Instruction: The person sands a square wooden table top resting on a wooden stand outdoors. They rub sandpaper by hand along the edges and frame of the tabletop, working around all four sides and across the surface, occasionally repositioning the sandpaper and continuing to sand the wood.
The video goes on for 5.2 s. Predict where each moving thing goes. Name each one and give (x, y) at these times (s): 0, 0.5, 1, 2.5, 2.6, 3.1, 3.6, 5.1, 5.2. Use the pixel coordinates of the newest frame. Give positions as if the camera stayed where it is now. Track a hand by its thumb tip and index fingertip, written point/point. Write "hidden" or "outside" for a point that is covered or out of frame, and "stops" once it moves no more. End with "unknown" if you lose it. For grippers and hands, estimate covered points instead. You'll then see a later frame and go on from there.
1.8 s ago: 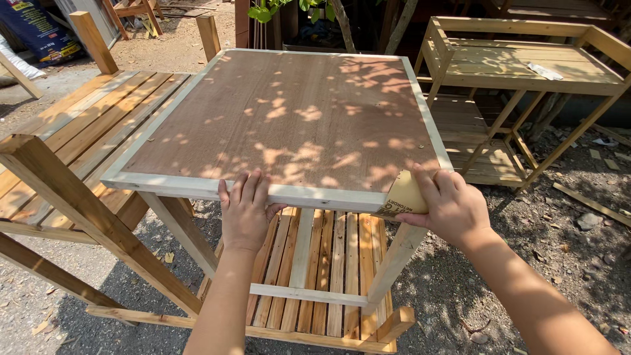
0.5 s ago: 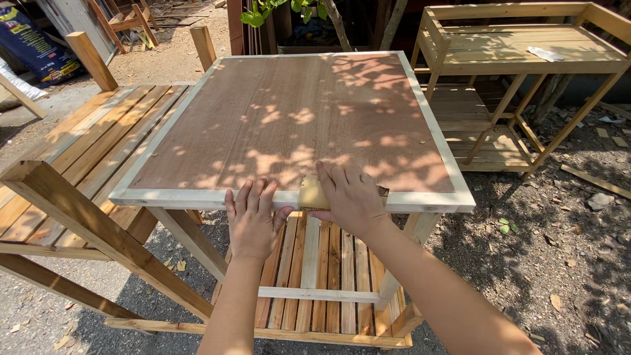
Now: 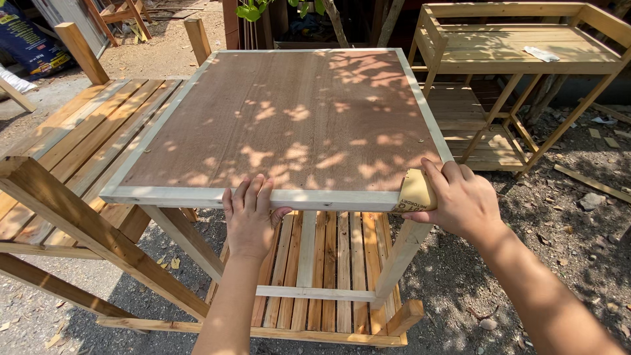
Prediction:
folded sandpaper sheet, tan backing with dark grit: (415, 191) (298, 192) (434, 189) (365, 193) (404, 191) (452, 248) (501, 193) (410, 168) (415, 203)
left hand: (291, 210)/(271, 181) (279, 202)/(270, 181) (284, 202)/(265, 181) (288, 204)/(270, 183) (305, 205)/(285, 183) (437, 221)/(436, 186) (445, 188)/(440, 169) (389, 177)/(382, 160) (390, 178)/(385, 160)
right hand: (411, 224)/(426, 161) (297, 217)/(304, 161) (425, 221)/(440, 159) (365, 221)/(372, 162) (404, 220)/(417, 157) (432, 241)/(452, 188) (513, 217)/(524, 181) (407, 193)/(401, 175) (424, 222)/(426, 184)

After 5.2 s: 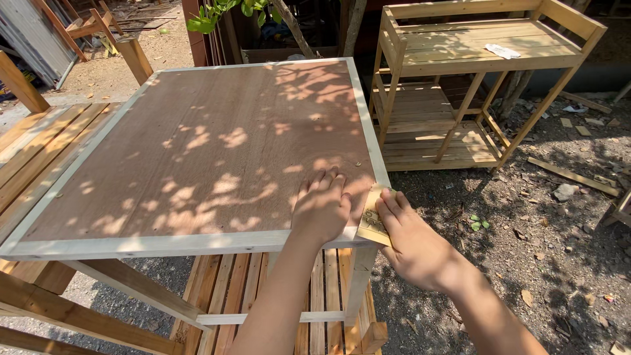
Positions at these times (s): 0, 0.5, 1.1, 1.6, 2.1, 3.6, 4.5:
folded sandpaper sheet, tan backing with dark grit: (375, 219) (377, 175) (372, 165) (367, 151) (378, 200) (364, 184) (355, 156)
left hand: (347, 194)/(342, 175) (347, 189)/(341, 168) (344, 187)/(336, 168) (345, 188)/(337, 170) (345, 190)/(338, 171) (348, 188)/(331, 164) (345, 184)/(328, 162)
right hand: (384, 239)/(385, 198) (374, 199)/(377, 171) (370, 187)/(375, 162) (359, 159)/(369, 140) (378, 218)/(385, 188) (364, 200)/(370, 170) (348, 162)/(360, 140)

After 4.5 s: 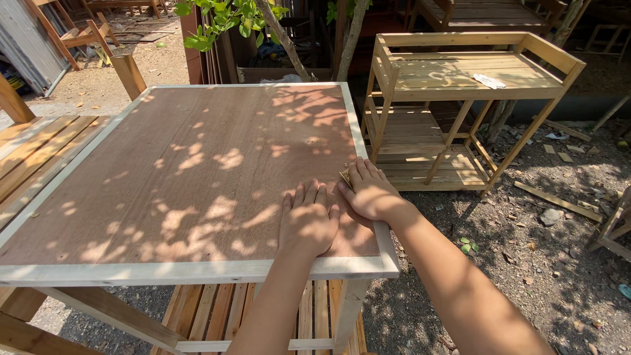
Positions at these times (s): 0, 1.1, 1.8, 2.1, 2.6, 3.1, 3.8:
folded sandpaper sheet, tan backing with dark grit: (348, 177) (361, 225) (382, 238) (389, 188) (386, 182) (389, 211) (361, 175)
right hand: (341, 184)/(353, 162) (362, 245)/(367, 208) (382, 223)/(374, 206) (386, 176)/(358, 186) (385, 169)/(359, 179) (386, 197)/(362, 209) (352, 188)/(359, 167)

